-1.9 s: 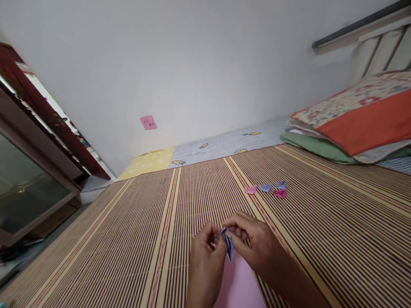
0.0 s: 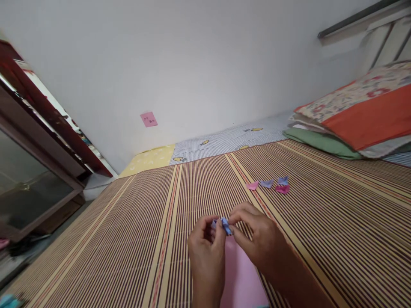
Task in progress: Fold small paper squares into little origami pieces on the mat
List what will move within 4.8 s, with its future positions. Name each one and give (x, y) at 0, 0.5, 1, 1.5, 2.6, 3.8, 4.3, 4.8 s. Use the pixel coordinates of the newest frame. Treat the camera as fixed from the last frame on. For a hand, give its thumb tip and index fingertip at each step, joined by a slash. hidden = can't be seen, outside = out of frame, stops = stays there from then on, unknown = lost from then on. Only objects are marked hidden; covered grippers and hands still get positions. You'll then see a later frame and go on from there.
small blue origami piece: (224, 226) (227, 230) (227, 225) (226, 229) (222, 227) (222, 225) (217, 220) (217, 219)
left hand: (221, 220)/(222, 221) (227, 223)/(228, 226) (233, 228)/(228, 227) (228, 228)/(226, 233) (226, 232)/(224, 237) (227, 229)/(227, 234) (222, 219)/(220, 227) (227, 218)/(225, 226)
right hand: (235, 223)/(231, 229) (237, 230)/(236, 236) (237, 224)/(239, 233) (237, 229)/(234, 236) (234, 227)/(233, 238) (233, 226)/(229, 236) (242, 222)/(233, 219) (233, 220)/(226, 232)

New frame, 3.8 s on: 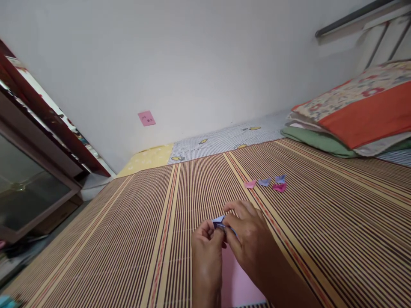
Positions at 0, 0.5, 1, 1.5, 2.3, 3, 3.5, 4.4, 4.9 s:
left hand: (225, 227)/(225, 233) (220, 217)/(218, 226) (225, 216)/(222, 225) (209, 214)/(209, 218) (207, 215)/(209, 218) (214, 215)/(212, 219) (214, 214)/(213, 220) (215, 213)/(214, 221) (214, 213)/(217, 220)
right hand: (231, 225)/(227, 234) (239, 221)/(231, 218) (230, 219)/(224, 231) (235, 218)/(228, 229) (234, 217)/(229, 225) (230, 213)/(234, 219) (231, 215)/(234, 222) (234, 223)/(228, 220) (234, 218)/(231, 223)

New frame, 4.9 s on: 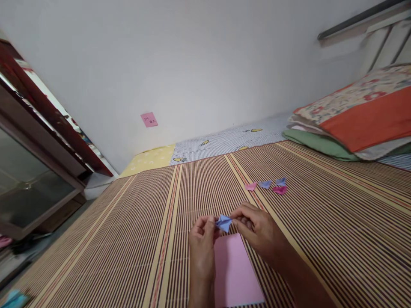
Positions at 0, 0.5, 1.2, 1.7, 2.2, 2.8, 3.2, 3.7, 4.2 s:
small blue origami piece: (224, 223) (228, 224) (223, 224) (234, 234) (236, 235) (227, 225) (226, 224) (226, 222) (247, 215)
left hand: (215, 215)/(218, 221) (220, 216)/(221, 222) (218, 220)/(216, 218) (228, 224)/(228, 221) (230, 224)/(232, 223) (221, 219)/(221, 220) (219, 216)/(220, 221) (220, 219)/(220, 216) (214, 214)/(213, 214)
right hand: (234, 219)/(231, 225) (234, 215)/(236, 221) (229, 220)/(235, 231) (232, 225)/(230, 229) (235, 226)/(233, 229) (237, 219)/(235, 219) (237, 222)/(231, 228) (241, 220)/(236, 227) (263, 214)/(259, 220)

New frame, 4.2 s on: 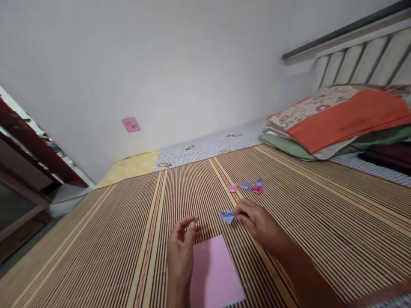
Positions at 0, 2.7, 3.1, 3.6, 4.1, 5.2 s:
small blue origami piece: (227, 216) hidden hidden (245, 195) stops
left hand: (195, 220)/(196, 219) (204, 223)/(205, 225) (203, 223)/(205, 225) (191, 221)/(191, 226) (186, 221)/(186, 225) outside/(215, 293)

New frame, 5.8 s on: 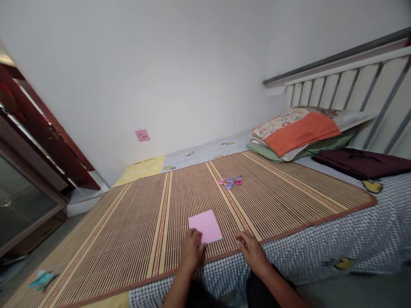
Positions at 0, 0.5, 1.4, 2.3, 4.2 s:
left hand: (202, 242)/(203, 235) (206, 241)/(202, 231) (202, 245)/(201, 244) (202, 246)/(201, 238) (190, 249)/(191, 233)
right hand: (239, 240)/(235, 241) (240, 240)/(235, 241) (219, 238)/(217, 241) (216, 230)/(216, 223) (212, 249)/(203, 249)

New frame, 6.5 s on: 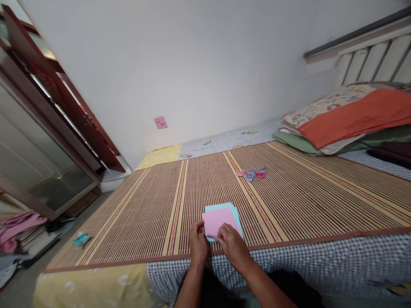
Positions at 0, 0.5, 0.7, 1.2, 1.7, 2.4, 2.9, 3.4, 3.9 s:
pink paper square: (220, 222) (251, 211) (262, 211) (267, 211) (215, 179) (218, 184) (225, 179) (224, 185) (216, 176)
right hand: (218, 234)/(218, 240) (267, 208)/(267, 211) (274, 210)/(276, 212) (280, 210)/(280, 211) (217, 192)/(211, 191) (224, 178)/(223, 180) (231, 174)/(230, 175) (229, 175)/(228, 180) (230, 181)/(228, 176)

